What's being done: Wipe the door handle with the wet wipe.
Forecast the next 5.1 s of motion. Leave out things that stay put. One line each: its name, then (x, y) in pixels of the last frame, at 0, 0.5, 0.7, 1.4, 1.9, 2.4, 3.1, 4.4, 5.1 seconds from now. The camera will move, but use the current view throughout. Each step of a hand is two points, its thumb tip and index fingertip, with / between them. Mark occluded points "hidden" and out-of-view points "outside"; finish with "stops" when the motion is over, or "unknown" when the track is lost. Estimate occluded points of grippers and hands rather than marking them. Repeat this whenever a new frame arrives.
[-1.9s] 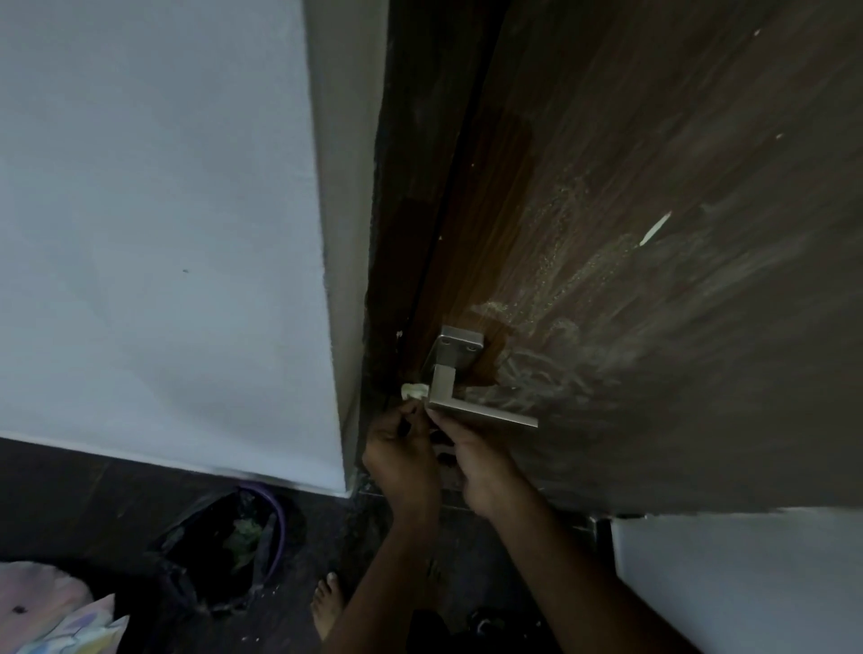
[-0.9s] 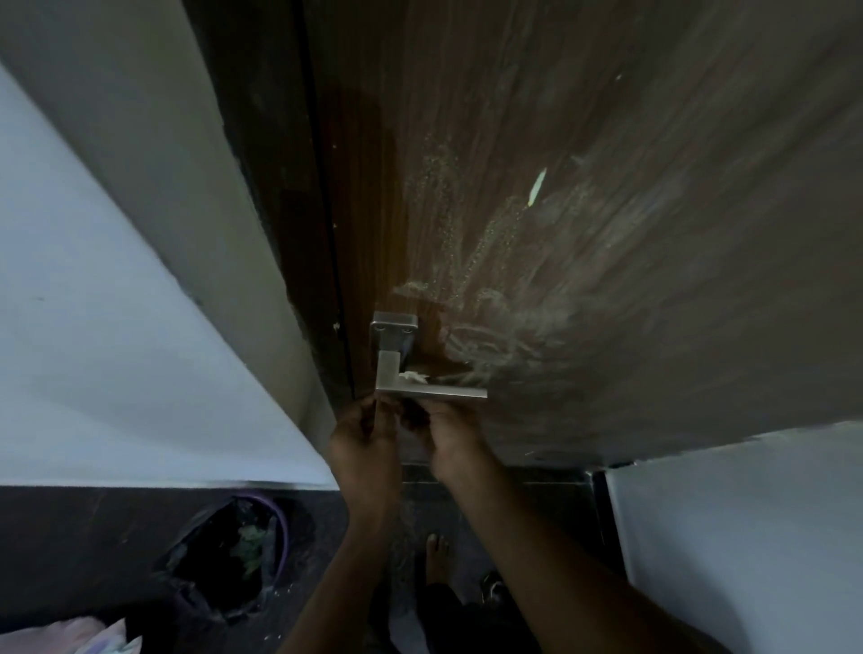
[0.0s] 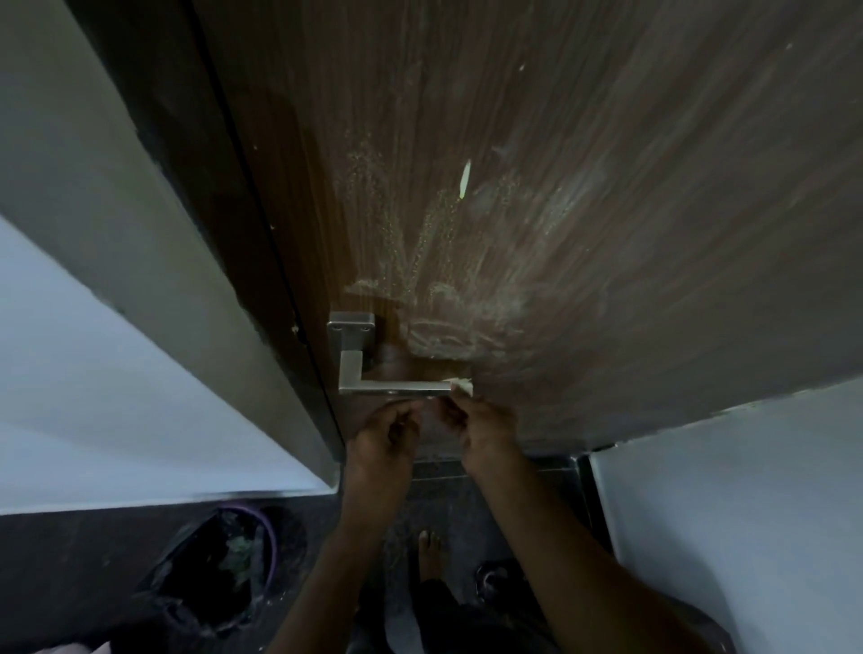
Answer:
crumpled pale wet wipe: (460, 386) (491, 369) (497, 342) (435, 342) (406, 313) (388, 302) (431, 282) (332, 230) (579, 174)
left hand: (412, 420)/(425, 405) (463, 430)/(489, 423) (470, 424)/(496, 416) (399, 392)/(419, 377) (361, 367)/(380, 351) (329, 358)/(349, 324) (319, 328)/(334, 298) (334, 321)/(344, 291) (358, 311)/(372, 278)
right hand: (443, 389)/(447, 389) (479, 372)/(486, 370) (488, 344)/(494, 349) (429, 345)/(439, 346) (400, 321)/(415, 326) (377, 296)/(388, 309) (441, 299)/(446, 285) (365, 255)/(368, 218) (583, 211)/(617, 176)

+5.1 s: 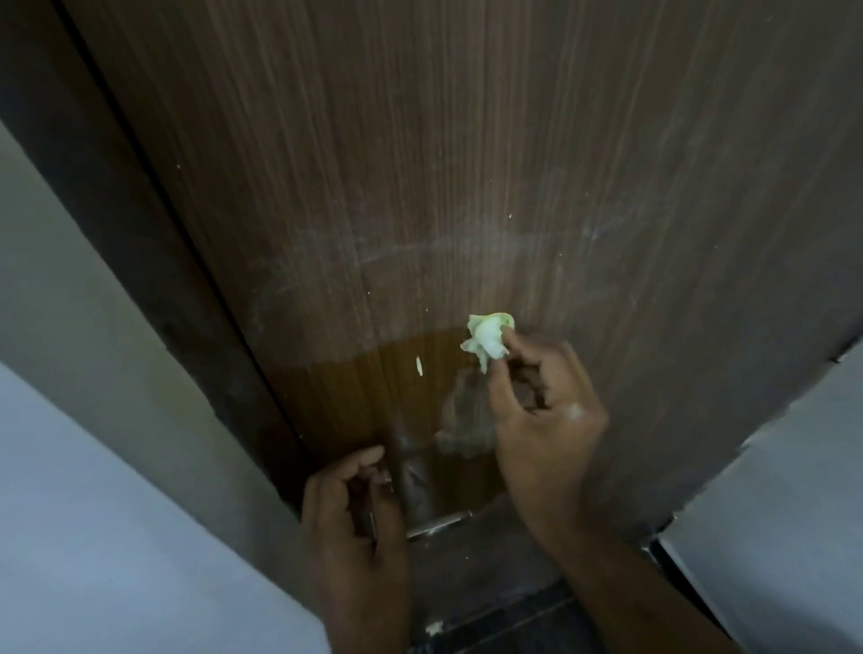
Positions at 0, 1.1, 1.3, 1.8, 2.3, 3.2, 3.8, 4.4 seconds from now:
crumpled pale wet wipe: (487, 337) (431, 424) (535, 383) (509, 416) (514, 429) (437, 481) (502, 470) (527, 463)
left hand: (374, 476)/(377, 448) (418, 455)/(421, 425) (410, 461)/(417, 429) (425, 467)/(437, 445) (425, 473)/(440, 449) (379, 506)/(386, 483) (442, 505)/(461, 482) (473, 500)/(492, 479)
right hand: (500, 357)/(509, 333) (448, 437)/(447, 427) (543, 401)/(546, 393) (518, 430)/(523, 417) (514, 445)/(524, 434) (425, 488)/(437, 486) (493, 478)/(505, 475) (522, 471)/(528, 466)

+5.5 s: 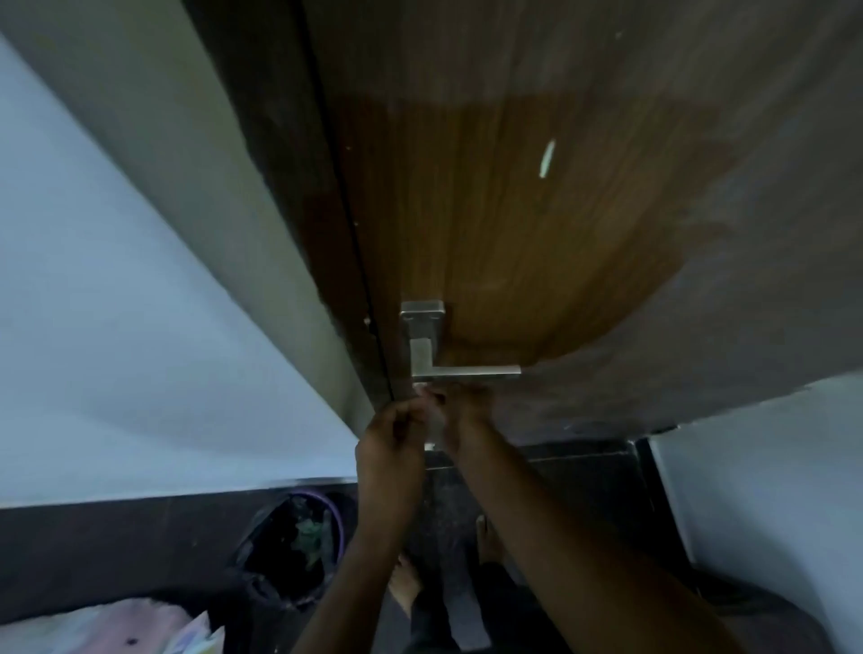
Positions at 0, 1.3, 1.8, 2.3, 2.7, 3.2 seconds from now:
crumpled pale wet wipe: (421, 388) (374, 349) (350, 290) (354, 295) (341, 276) (297, 503)
left hand: (413, 420)/(431, 404) (387, 467)/(392, 484) unknown
right hand: (434, 388)/(438, 381) (342, 358)/(348, 364) (331, 312)/(342, 304) (344, 331)/(339, 309) (342, 312)/(332, 288) (302, 520)/(308, 514)

